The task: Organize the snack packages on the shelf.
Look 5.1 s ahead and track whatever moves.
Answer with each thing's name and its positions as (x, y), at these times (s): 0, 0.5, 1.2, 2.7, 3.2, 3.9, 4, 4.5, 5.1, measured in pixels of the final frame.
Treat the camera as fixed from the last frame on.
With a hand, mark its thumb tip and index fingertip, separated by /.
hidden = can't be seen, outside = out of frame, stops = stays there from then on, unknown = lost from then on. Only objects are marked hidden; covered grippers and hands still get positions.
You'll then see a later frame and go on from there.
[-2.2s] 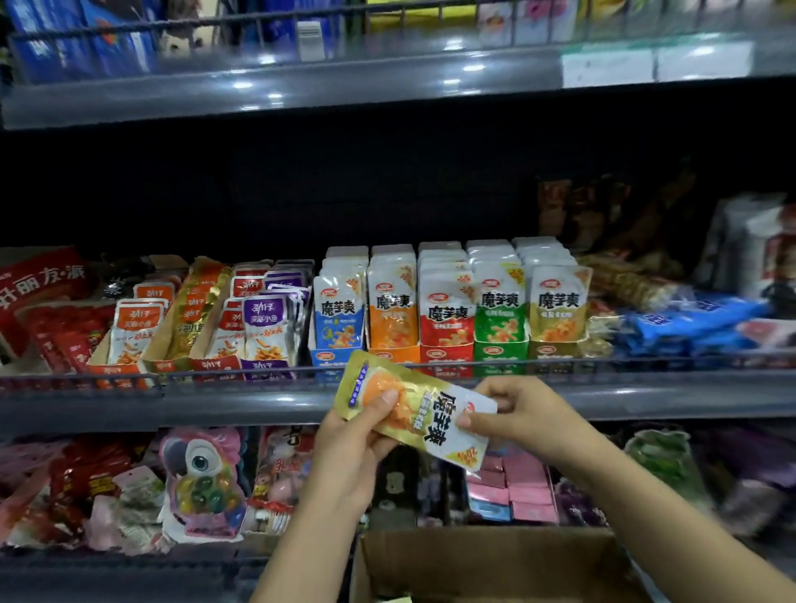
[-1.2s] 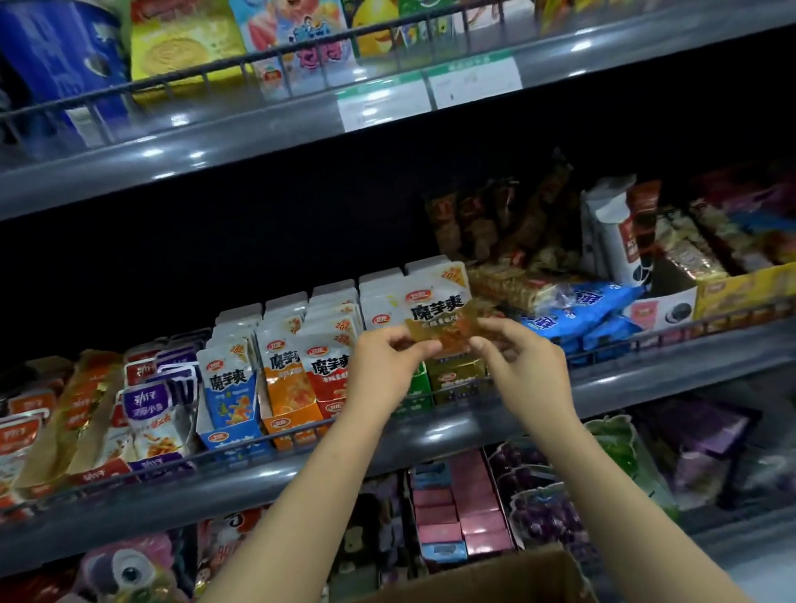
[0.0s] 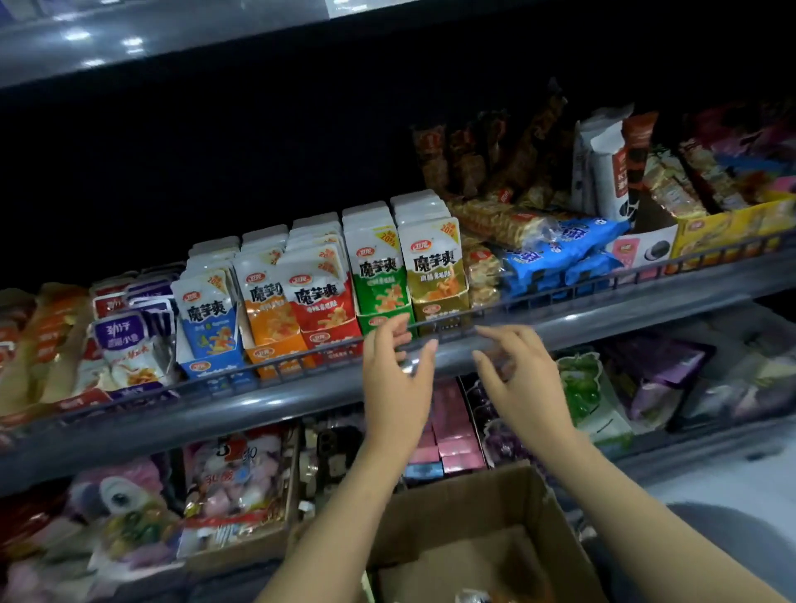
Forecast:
gold konjac snack packet: hidden hidden hidden outside outside (462, 586) (457, 568) (429, 502) (368, 380)
orange konjac snack packet: hidden outside outside outside (473, 553) (423, 500) (417, 492) (366, 465) (294, 386)
blue konjac snack packet: hidden hidden hidden hidden hidden outside outside (419, 591) (385, 463)
green konjac snack packet: hidden hidden hidden hidden hidden (459, 470) (456, 473) (338, 457) (278, 402)
left hand: (434, 338)/(413, 312) (478, 587)/(479, 579) outside/(485, 592) outside (465, 565)/(466, 573) (431, 507)/(443, 515) (426, 513)/(438, 511) (400, 483)/(422, 471) (351, 392)/(350, 378)
right hand: (475, 351)/(473, 323) (547, 599)/(563, 536) outside/(583, 548) outside/(589, 551) outside/(586, 550) (440, 595)/(471, 514) (441, 572)/(463, 504) (420, 492)/(419, 470) (402, 404)/(409, 401)

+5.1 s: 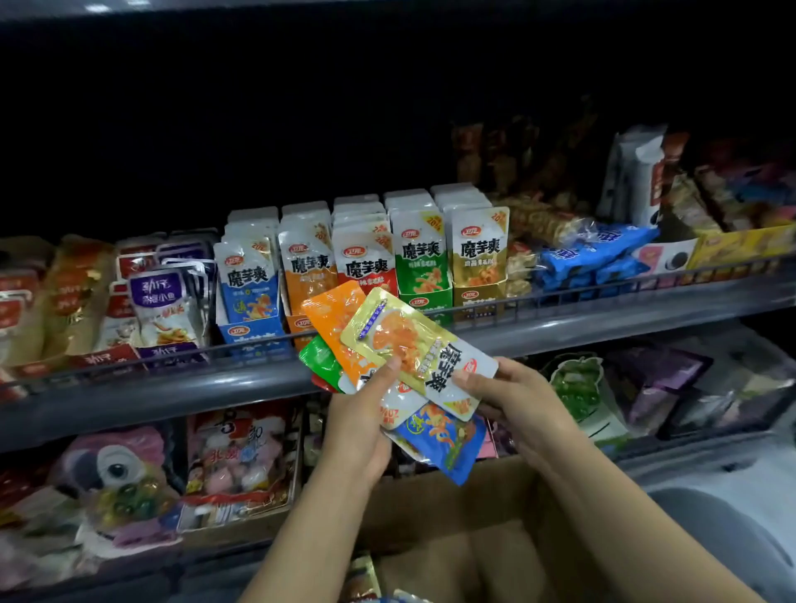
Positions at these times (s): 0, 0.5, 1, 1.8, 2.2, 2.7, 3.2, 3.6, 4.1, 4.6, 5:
gold konjac snack packet: (419, 352) (512, 232) (477, 246) stops
orange konjac snack packet: (357, 348) (399, 342) (409, 345) (436, 351) (444, 339) (331, 297) (299, 239) (309, 267) stops
blue konjac snack packet: (433, 431) (457, 413) (465, 417) (453, 452) (400, 416) (320, 380) (312, 412) (305, 390) (322, 368) (313, 337) (244, 251)
green konjac snack packet: (330, 367) (367, 352) (373, 350) (390, 350) (341, 339) (224, 352) (235, 366) (222, 359) (242, 374) (242, 378) (223, 395)
red konjac snack packet: (321, 383) (356, 363) (362, 362) (375, 357) (307, 354) (204, 384) (209, 388) (196, 378) (197, 380) (183, 378) (164, 391)
left hand: (402, 361)/(399, 350) (428, 351)/(434, 343) (437, 351)/(452, 348) (458, 380)/(452, 366) (385, 333)/(387, 336) (281, 330)/(269, 322) (281, 351)/(284, 349) (270, 359)/(276, 338) (284, 346)/(284, 334) (267, 330)/(263, 328) (207, 371)/(230, 360)
right hand: (451, 377)/(455, 376) (528, 209)/(527, 204) (480, 224)/(478, 219) (437, 331)/(441, 327) (424, 321)/(407, 308) (363, 275)/(369, 265) (284, 194)/(281, 174) (292, 248)/(296, 225) (298, 329)/(295, 300) (311, 322)/(321, 309) (247, 243)/(261, 227)

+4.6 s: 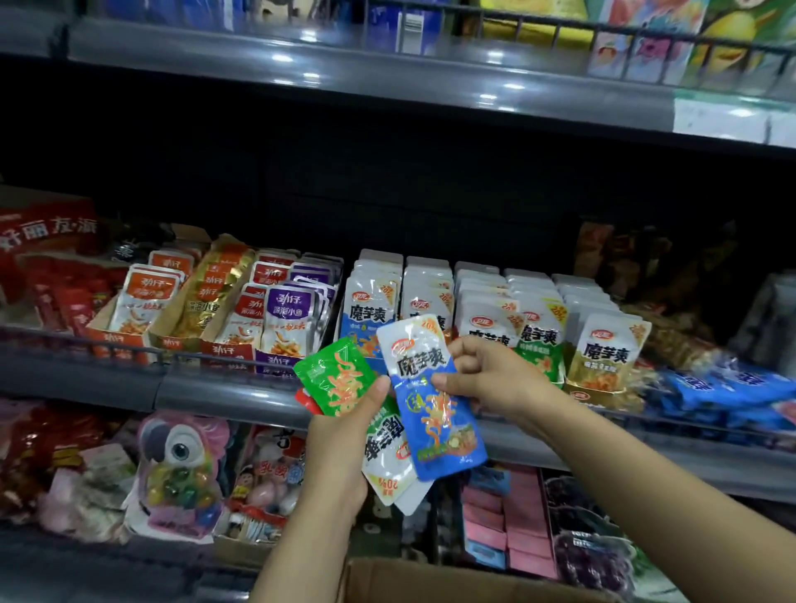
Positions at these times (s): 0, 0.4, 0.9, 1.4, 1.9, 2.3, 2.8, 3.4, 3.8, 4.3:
blue konjac snack packet: (430, 397) (378, 293) (364, 318) stops
green konjac snack packet: (361, 418) (334, 427) (349, 420) (428, 416) (554, 435) (538, 378) (561, 317) (534, 343) (543, 344) (543, 344)
red konjac snack packet: (308, 400) (283, 405) (294, 404) (371, 409) (464, 467) (478, 448) (479, 456) (477, 455) (491, 461) (502, 420)
left hand: (395, 379)/(386, 373) (322, 398)/(341, 392) (337, 396)/(335, 388) (421, 400)/(414, 380) (497, 425)/(487, 407) (494, 401)/(486, 396) (483, 387)/(492, 385) (478, 385)/(488, 384) (487, 388)/(501, 391) (477, 403)/(449, 364)
right hand: (430, 380)/(442, 371) (383, 286)/(398, 275) (377, 322)/(390, 309) (432, 431)/(460, 432) (567, 417)/(556, 408) (571, 386)/(567, 376) (587, 277)/(590, 281) (532, 318)/(538, 292) (527, 392)/(520, 374) (564, 441)/(546, 425)

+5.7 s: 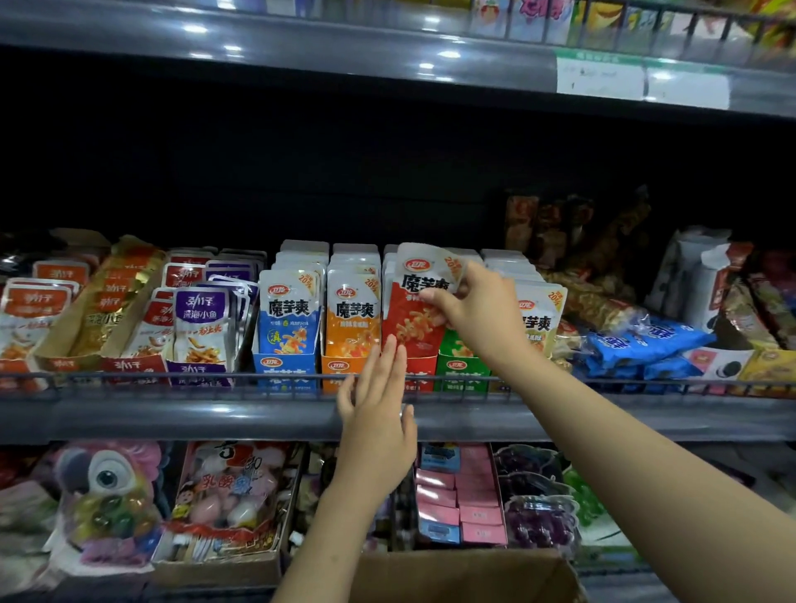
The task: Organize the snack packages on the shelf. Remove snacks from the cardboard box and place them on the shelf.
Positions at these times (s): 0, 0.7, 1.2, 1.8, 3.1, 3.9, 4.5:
red konjac snack packet: (420, 302) (412, 322) stops
gold konjac snack packet: hidden hidden hidden hidden outside (493, 598) (516, 511)
left hand: (409, 394)/(396, 336) (415, 409)/(401, 346) outside/(448, 572) outside outside outside (459, 516)/(475, 523)
right hand: (420, 287)/(433, 285) (432, 345)/(447, 334) outside/(552, 597) outside outside outside (506, 566)/(500, 554)

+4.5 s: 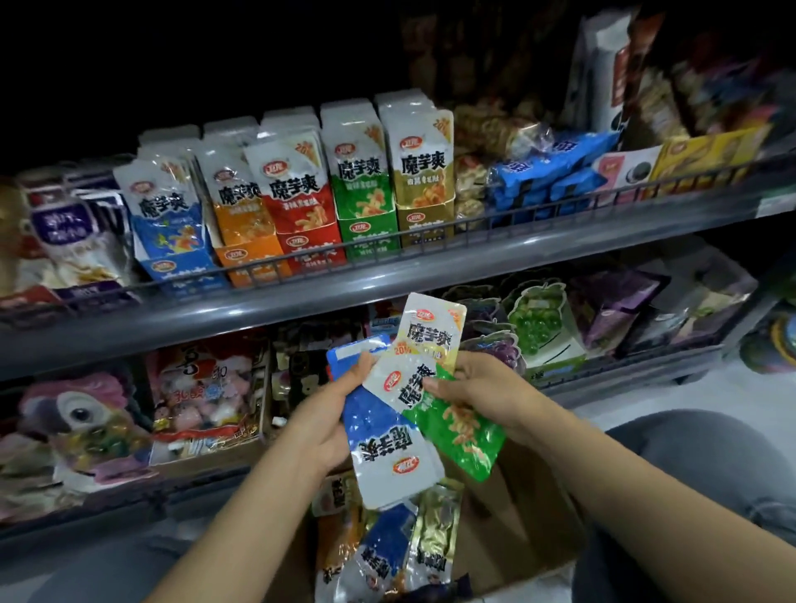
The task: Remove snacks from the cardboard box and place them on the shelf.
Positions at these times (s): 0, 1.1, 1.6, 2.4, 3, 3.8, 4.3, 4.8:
green konjac snack packet: (435, 410) (403, 238) (354, 163) (348, 168) stops
gold konjac snack packet: (427, 342) (324, 254) (283, 236) (296, 228) (373, 231) (410, 148) (425, 156) (420, 163)
blue konjac snack packet: (384, 426) (342, 343) (317, 331) (320, 334) (341, 343) (374, 315) stops
left hand: (373, 357)/(394, 361) (311, 266)/(326, 268) (276, 255)/(293, 259) (286, 254)/(304, 256) (313, 260)/(336, 270) (343, 242)/(366, 238) stops
right hand: (423, 387)/(416, 379) (401, 213)/(406, 191) (348, 142)/(360, 106) (320, 133)/(325, 130) (380, 188)/(387, 180) (414, 147)/(424, 149) (430, 176)/(439, 184) (428, 177)/(452, 184)

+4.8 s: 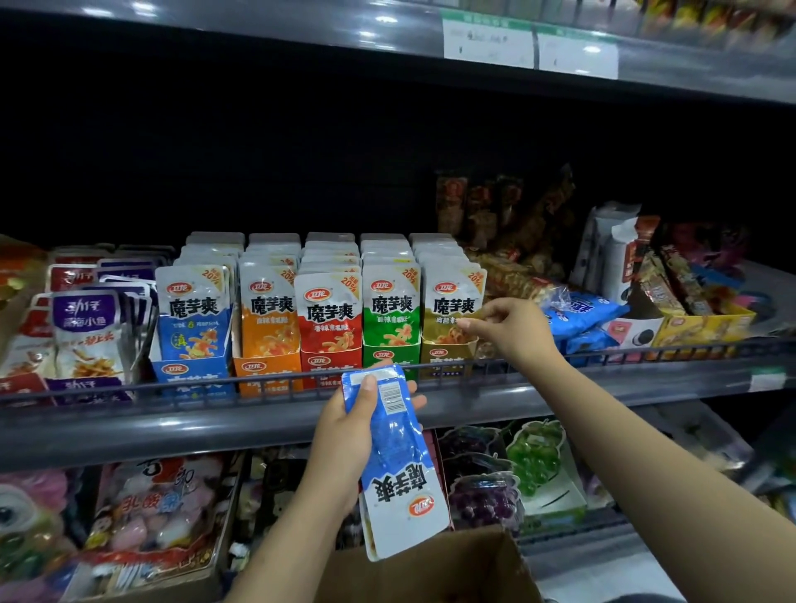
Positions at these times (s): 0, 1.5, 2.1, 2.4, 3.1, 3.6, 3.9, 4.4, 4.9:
blue konjac snack packet: (394, 460) (347, 388) (243, 340) (214, 328) (192, 314) stops
red konjac snack packet: hidden (283, 449) (171, 494) (149, 507) (134, 485) (182, 460) (307, 386) (353, 306) (342, 297)
left hand: (374, 374)/(397, 372) (301, 381)/(289, 332) (197, 407)/(198, 355) (168, 407)/(174, 367) (116, 389)/(137, 370) (165, 379)/(199, 357) (251, 389)/(250, 379) (310, 356)/(288, 333) (339, 410)/(327, 338)
right hand: (457, 319)/(478, 328) (381, 399)/(348, 360) (299, 289)/(300, 305) (221, 301)/(229, 290) (192, 307)/(219, 299) (195, 430)/(214, 433) (319, 369)/(335, 360) (365, 289)/(369, 280) (335, 279)/(343, 260)

